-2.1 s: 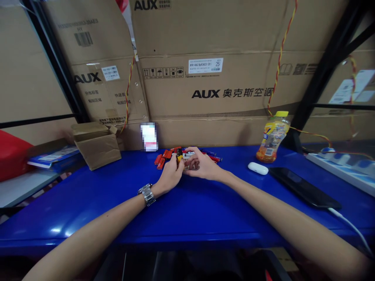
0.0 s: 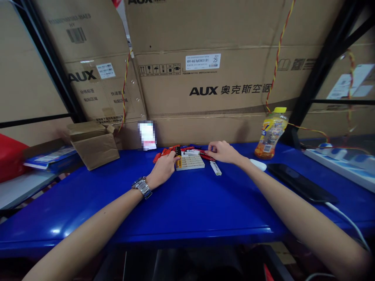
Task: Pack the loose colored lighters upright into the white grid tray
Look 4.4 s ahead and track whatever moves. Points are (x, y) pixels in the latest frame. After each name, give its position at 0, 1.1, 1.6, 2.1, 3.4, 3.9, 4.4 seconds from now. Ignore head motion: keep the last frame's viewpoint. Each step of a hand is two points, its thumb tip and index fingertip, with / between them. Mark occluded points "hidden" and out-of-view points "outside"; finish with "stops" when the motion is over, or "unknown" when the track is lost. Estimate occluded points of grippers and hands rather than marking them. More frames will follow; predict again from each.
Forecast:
white patterned lighter: (216, 168) hidden (175, 161) (179, 163) (183, 152) stops
left hand: (177, 158)/(176, 162) (179, 151)/(179, 157) (184, 161)/(178, 168) (184, 167)/(181, 162) (176, 162)/(175, 155) stops
right hand: (206, 152)/(210, 154) (190, 163)/(195, 167) (192, 165)/(197, 168) (188, 165)/(190, 166) (194, 150)/(188, 142) (195, 154)/(192, 157) unknown

